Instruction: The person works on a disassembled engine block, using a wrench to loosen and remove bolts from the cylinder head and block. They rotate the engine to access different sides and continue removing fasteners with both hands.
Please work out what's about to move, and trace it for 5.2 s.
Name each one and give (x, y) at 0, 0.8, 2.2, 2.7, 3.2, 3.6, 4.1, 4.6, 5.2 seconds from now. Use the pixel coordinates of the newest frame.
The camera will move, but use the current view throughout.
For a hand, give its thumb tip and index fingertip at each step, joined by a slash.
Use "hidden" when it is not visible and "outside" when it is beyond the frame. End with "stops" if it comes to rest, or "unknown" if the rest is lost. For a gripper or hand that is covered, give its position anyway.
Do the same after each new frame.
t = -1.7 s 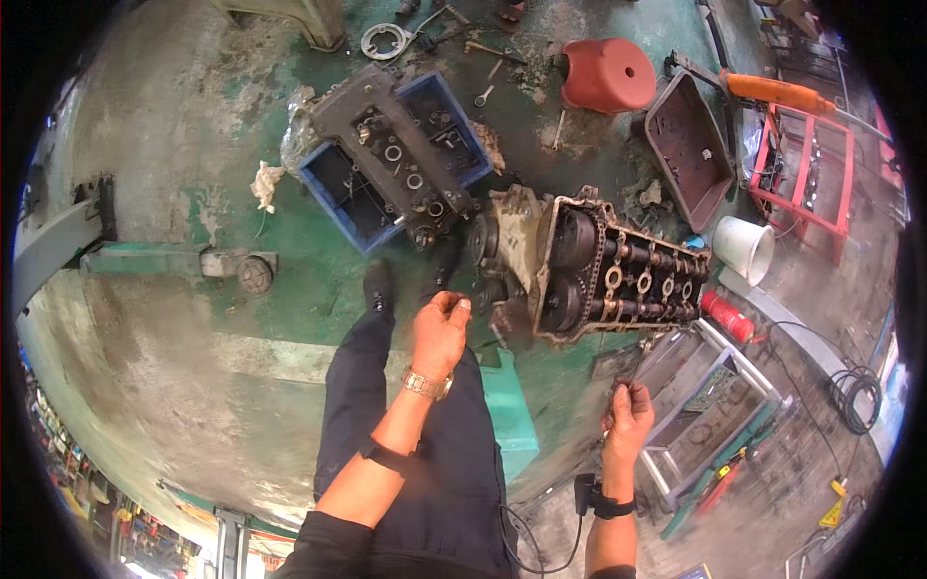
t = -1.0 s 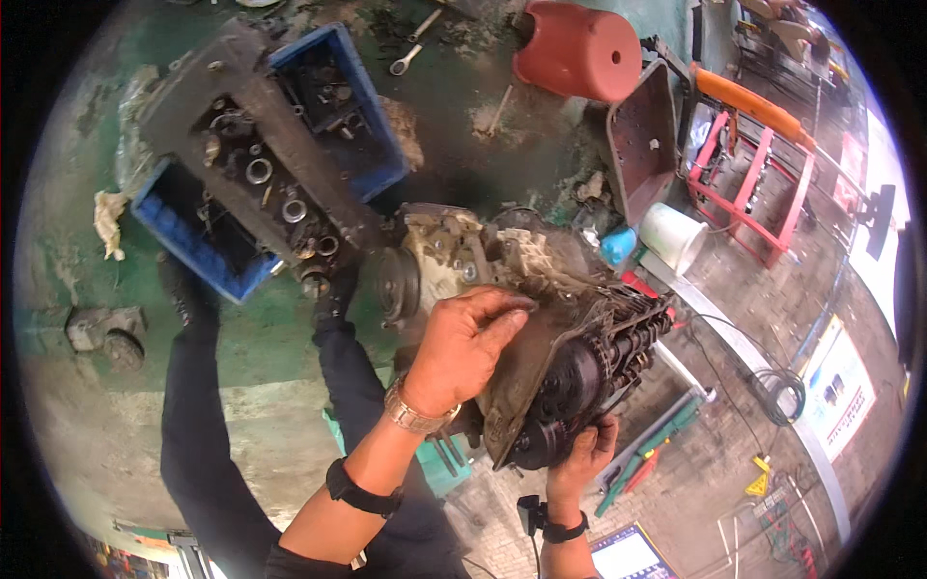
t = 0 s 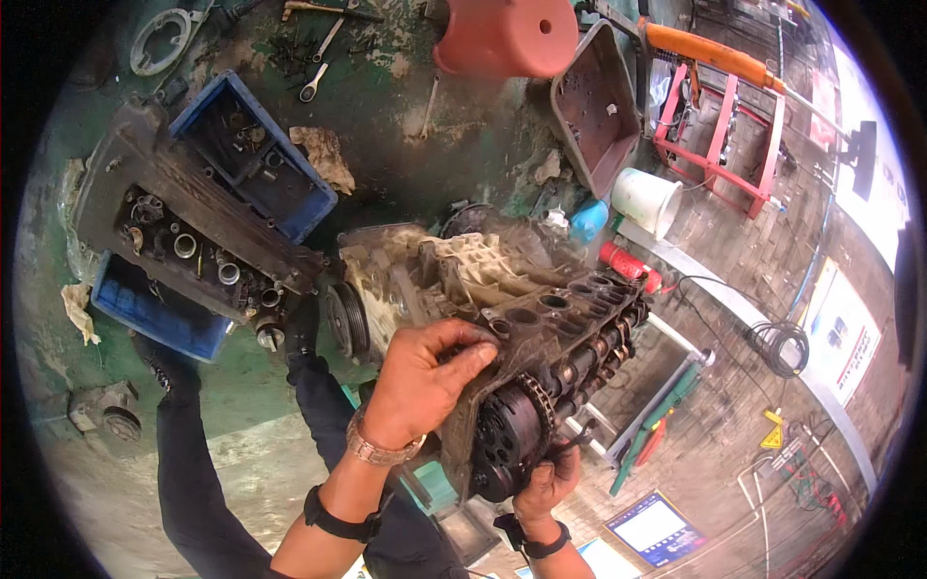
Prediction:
brass-colored open-end wrench: (575, 440) (538, 472) (289, 395) (224, 288) (204, 262) stops
long silver combination wrench: (430, 106) (430, 106) (430, 106) (430, 106) (430, 106) (430, 106) (445, 105) (452, 108) (235, 122)
left hand: (488, 354)/(489, 345) (483, 431)/(489, 403) (131, 415)/(136, 406) (145, 384)/(153, 377) (122, 374)/(130, 368) (153, 357)/(163, 344) (157, 328)/(173, 315) (165, 312)/(179, 302) (164, 378)/(179, 357)
right hand: (543, 464)/(551, 433) (535, 464)/(537, 444) (309, 405)/(305, 407) (234, 325)/(231, 315) (229, 283)/(238, 279) (389, 135)/(401, 138) (431, 126)/(441, 127) (442, 123)/(448, 126) (230, 156)/(246, 141)

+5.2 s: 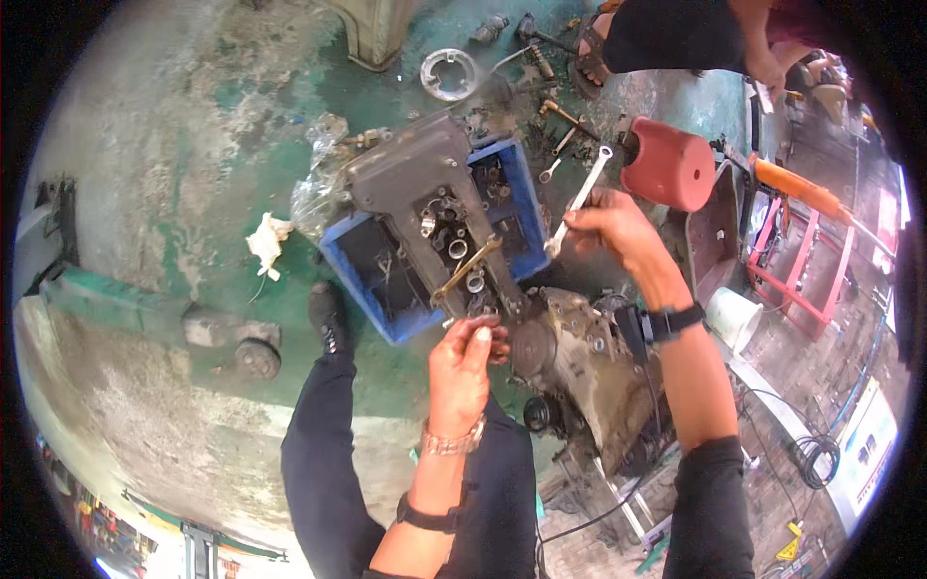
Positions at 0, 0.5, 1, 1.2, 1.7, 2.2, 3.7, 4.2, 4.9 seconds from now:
long silver combination wrench: (578, 201) (690, 363) (725, 325) (702, 324) (693, 331) (708, 337) (686, 331) (683, 334) (679, 335)
left hand: (488, 327)/(497, 319) (632, 405)/(626, 415) (633, 385)/(616, 369) (652, 421)/(618, 375) (659, 430)/(636, 378) (668, 419)/(658, 373) (660, 404)/(659, 375) stops
right hand: (573, 219)/(576, 214) (685, 359)/(677, 349) (749, 301)/(745, 287) (721, 296)/(723, 279) (708, 294)/(704, 285) (727, 294)/(725, 285) (690, 289)/(690, 279) (688, 291)/(685, 282) (688, 279)/(678, 274)

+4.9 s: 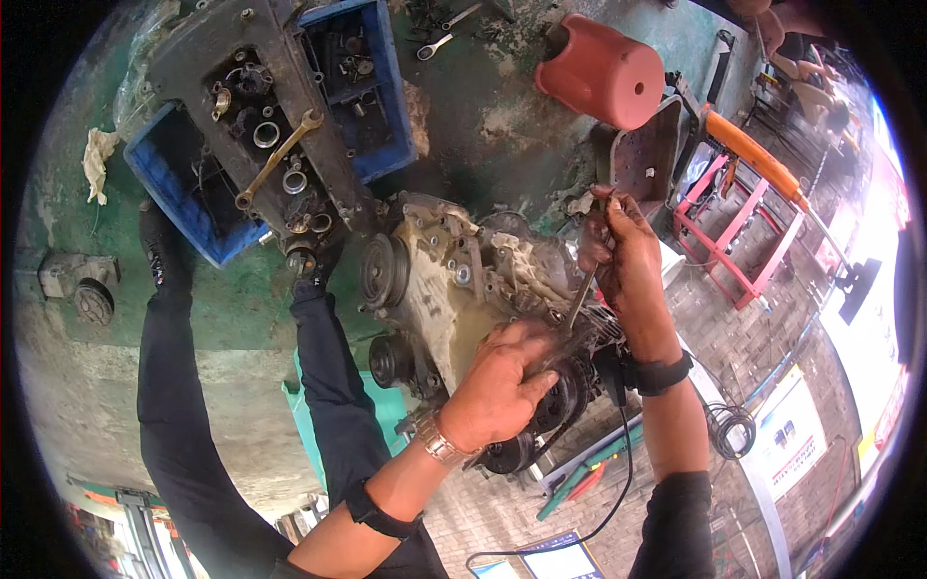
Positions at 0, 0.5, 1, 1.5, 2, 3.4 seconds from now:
long silver combination wrench: (587, 278) (562, 281) (574, 260) (613, 218) (587, 305) (601, 311)
right hand: (612, 201)/(595, 191) (553, 200)/(532, 195) (575, 220)/(549, 198) (621, 183)/(589, 167) (590, 303)/(612, 297) (625, 257)/(638, 252)

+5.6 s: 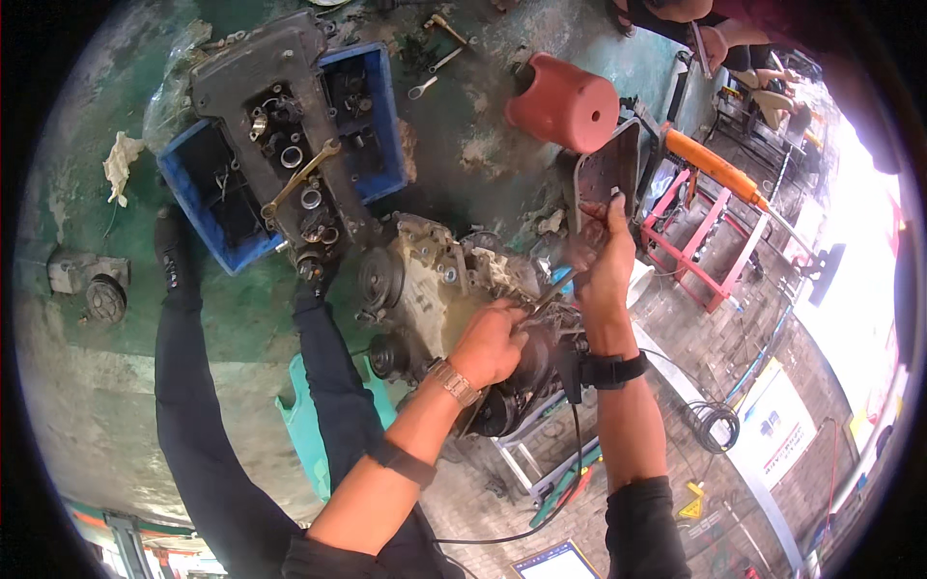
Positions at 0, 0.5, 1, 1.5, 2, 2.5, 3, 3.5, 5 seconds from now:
long silver combination wrench: (566, 278) (554, 287) (556, 285) (542, 268) (547, 256) (579, 272) (579, 278) (571, 289) (574, 292)
right hand: (613, 195)/(579, 209) (605, 195)/(588, 222) (600, 193)/(588, 217) (540, 175)/(535, 208) (553, 164)/(538, 196) (645, 207)/(588, 221) (652, 214)/(603, 206) (639, 224)/(602, 219) (626, 236)/(600, 236)

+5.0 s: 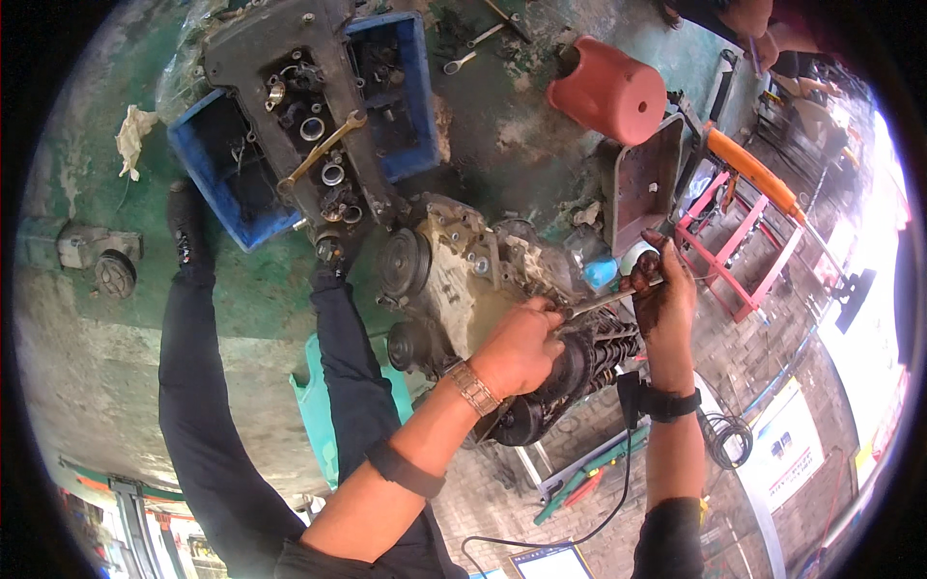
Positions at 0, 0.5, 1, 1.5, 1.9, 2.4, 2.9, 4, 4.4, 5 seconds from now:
long silver combination wrench: (614, 297) (618, 283) (609, 285) (630, 284) (616, 289) (607, 292) (605, 291) (588, 271) stops
left hand: (557, 349)/(559, 325) (559, 344)/(552, 298) (556, 344)/(563, 304) (558, 345)/(557, 307) (558, 346)/(558, 309) (558, 349)/(563, 319) stops
right hand: (676, 241)/(646, 237) (640, 242)/(628, 258) (653, 235)/(641, 231) (704, 230)/(681, 240) (690, 230)/(664, 240) (679, 233)/(648, 247) (677, 222)/(642, 226) (612, 164)/(586, 196) (608, 166)/(589, 197) (602, 157)/(583, 186)

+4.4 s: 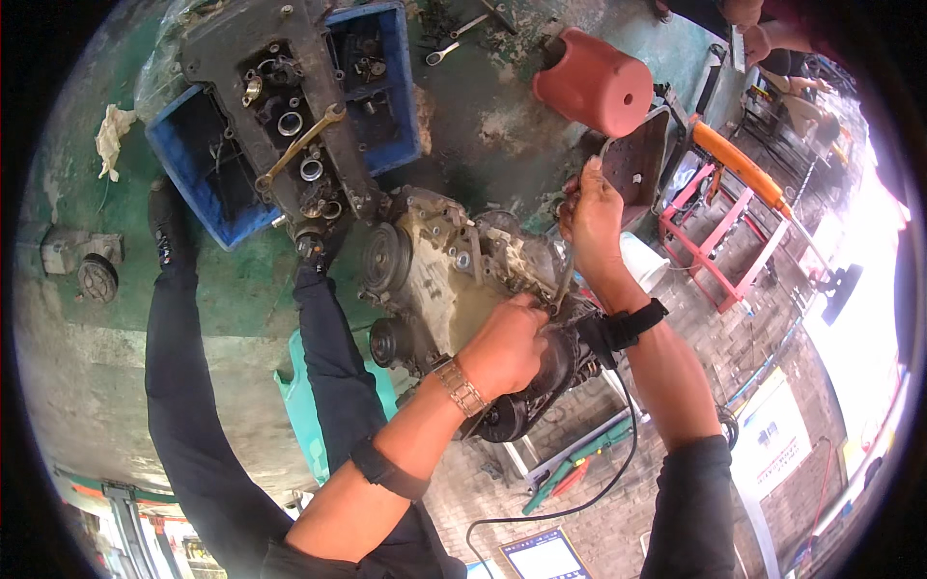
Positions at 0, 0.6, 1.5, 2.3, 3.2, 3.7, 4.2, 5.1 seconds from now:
long silver combination wrench: (568, 265) (566, 265) (583, 287) hidden (139, 175) (140, 148) (143, 141) (69, 165)
black-handled ratchet with socket: (497, 16) (497, 16) (497, 16) (497, 16) (497, 16) (485, 3) (486, 1) (526, 82)
left hand: (541, 344)/(543, 324) (541, 342)/(542, 319) (543, 342)/(546, 325) (462, 308)/(452, 276) (144, 202)/(146, 204) (129, 173)/(131, 171) (130, 158)/(131, 149) (125, 172)/(145, 163)
right hand: (593, 160)/(573, 190) (588, 151)/(567, 180) (653, 203)/(628, 218) (481, 113)/(465, 132) (389, 136)/(392, 142) (483, 22)/(497, 16) (481, 14)/(497, 8) (549, 107)/(576, 107)

